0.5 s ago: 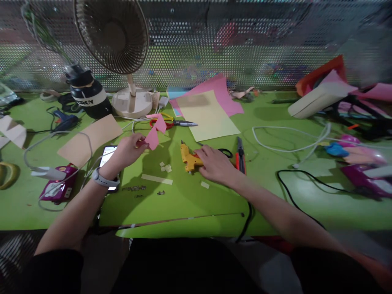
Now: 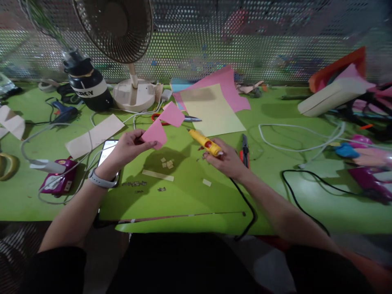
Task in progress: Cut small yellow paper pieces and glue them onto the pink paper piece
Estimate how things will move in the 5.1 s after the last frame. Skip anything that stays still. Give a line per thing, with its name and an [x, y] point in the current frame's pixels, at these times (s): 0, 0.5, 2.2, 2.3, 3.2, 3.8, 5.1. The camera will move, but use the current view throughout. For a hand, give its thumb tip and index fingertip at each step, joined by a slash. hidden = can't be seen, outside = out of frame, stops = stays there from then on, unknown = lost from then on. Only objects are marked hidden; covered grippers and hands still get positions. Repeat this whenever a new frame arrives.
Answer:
yellow hot glue gun: [207, 145] [206, 155] [194, 159] [195, 159] [197, 157] [190, 154] [188, 160]
notched pink paper cutout: [162, 127] [169, 134] [159, 135] [159, 135] [159, 135] [169, 136] [175, 139]
left hand: [157, 144]/[154, 140] [164, 156]/[162, 148] [163, 157]/[165, 152] [165, 156]/[165, 148] [151, 144]/[150, 134] [159, 151]/[158, 149] [165, 155]/[161, 154]
right hand: [205, 156]/[202, 147] [192, 167]/[197, 167] [189, 171]/[191, 170] [189, 171]/[192, 170] [188, 169]/[192, 169] [180, 167]/[188, 168] [180, 171]/[189, 170]

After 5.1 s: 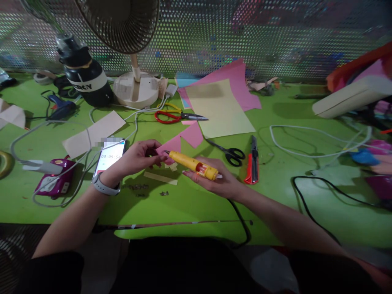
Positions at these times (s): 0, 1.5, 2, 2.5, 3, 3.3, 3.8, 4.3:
yellow hot glue gun: [194, 165] [193, 168] [193, 168] [197, 167] [203, 165] [200, 168] stops
notched pink paper cutout: [181, 141] [179, 144] [179, 144] [178, 144] [166, 135] stops
left hand: [170, 159]/[165, 157] [168, 160]/[166, 158] [167, 161]/[166, 158] [168, 161]/[167, 150] [160, 149]/[158, 139] stops
right hand: [185, 176]/[194, 175] [185, 178]/[198, 180] [186, 177]/[197, 180] [188, 176]/[202, 179] [208, 173]/[206, 164] [189, 156]/[188, 158] [186, 148]/[178, 147] [183, 147]/[185, 151]

